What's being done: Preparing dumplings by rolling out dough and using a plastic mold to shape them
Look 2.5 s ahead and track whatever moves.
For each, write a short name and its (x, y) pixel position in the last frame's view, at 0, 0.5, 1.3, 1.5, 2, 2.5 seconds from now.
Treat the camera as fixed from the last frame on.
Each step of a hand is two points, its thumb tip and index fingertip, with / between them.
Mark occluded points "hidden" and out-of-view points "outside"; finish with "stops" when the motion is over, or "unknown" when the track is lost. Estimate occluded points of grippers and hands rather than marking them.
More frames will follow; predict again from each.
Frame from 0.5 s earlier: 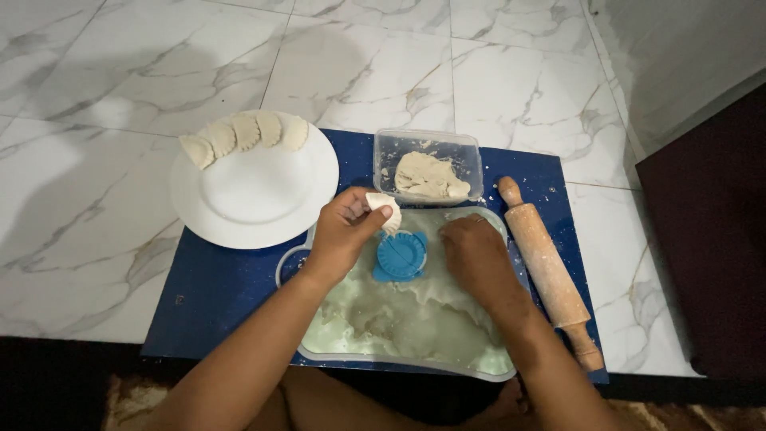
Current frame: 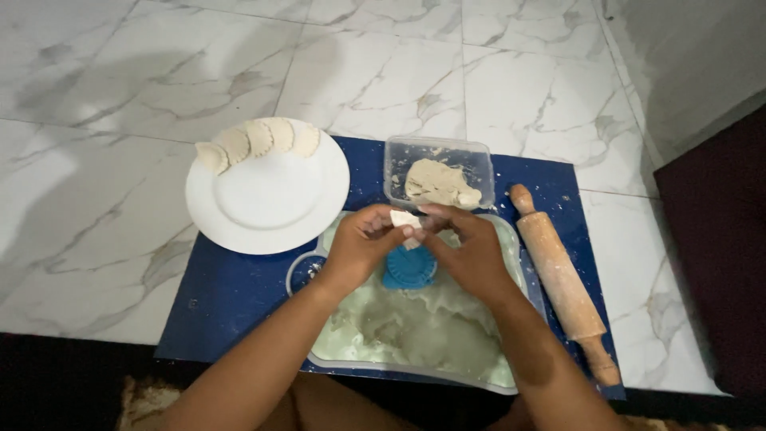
white crimped dumpling: (407, 226) (416, 235) stops
left hand: (414, 230)/(409, 216) (413, 233)/(414, 223) (417, 239)/(417, 231) (411, 233)/(412, 225) (413, 235)/(411, 223) (413, 233)/(413, 215)
right hand: (416, 236)/(421, 208) (423, 237)/(425, 225) (424, 240)/(417, 217) (424, 244)/(427, 208) stops

